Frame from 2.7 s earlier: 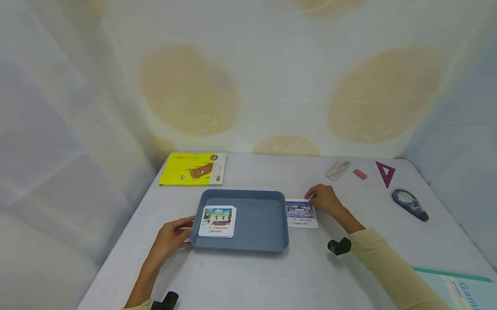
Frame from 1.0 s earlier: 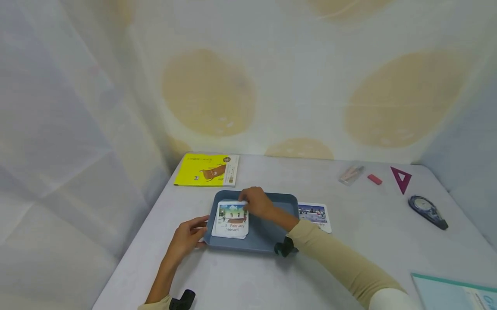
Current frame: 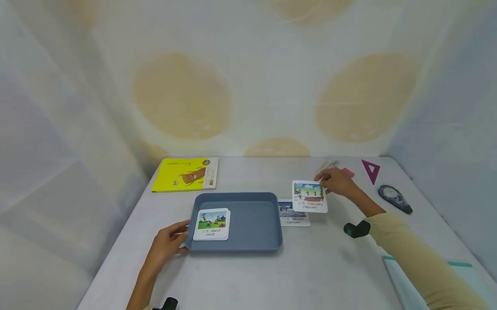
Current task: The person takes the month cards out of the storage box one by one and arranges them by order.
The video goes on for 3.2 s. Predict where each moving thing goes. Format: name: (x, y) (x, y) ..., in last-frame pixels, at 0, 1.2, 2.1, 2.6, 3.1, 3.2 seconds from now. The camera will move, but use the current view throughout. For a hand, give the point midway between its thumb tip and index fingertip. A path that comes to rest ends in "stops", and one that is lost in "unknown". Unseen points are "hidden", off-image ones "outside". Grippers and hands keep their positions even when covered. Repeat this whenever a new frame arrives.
February card with outdoor scene: (310, 196) (327, 213) stops
March card with green field: (212, 224) (212, 224) (212, 224) (212, 225) (225, 212) hidden
right hand: (319, 182) (318, 190) (230, 198) (221, 213) (234, 194) unknown

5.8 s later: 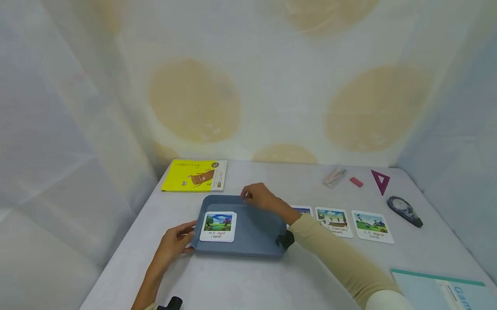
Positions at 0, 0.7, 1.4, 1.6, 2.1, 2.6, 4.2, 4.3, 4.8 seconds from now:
April card with lake and trees: (218, 226) (218, 225) (220, 223) (224, 218) (290, 207) (309, 252) (296, 263) stops
right hand: (246, 200) (229, 212) (231, 209) (236, 201) (302, 193) (320, 231) unknown

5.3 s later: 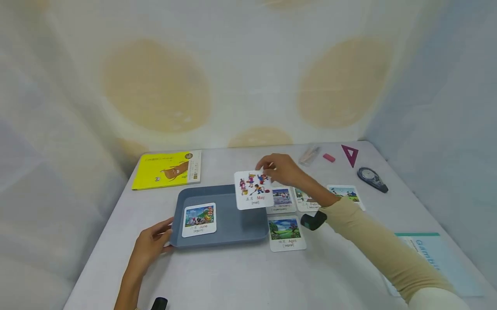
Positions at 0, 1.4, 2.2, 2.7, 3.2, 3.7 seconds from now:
June card with colorful scene: (200, 220) (200, 220) (200, 220) (199, 221) (232, 203) (299, 225)

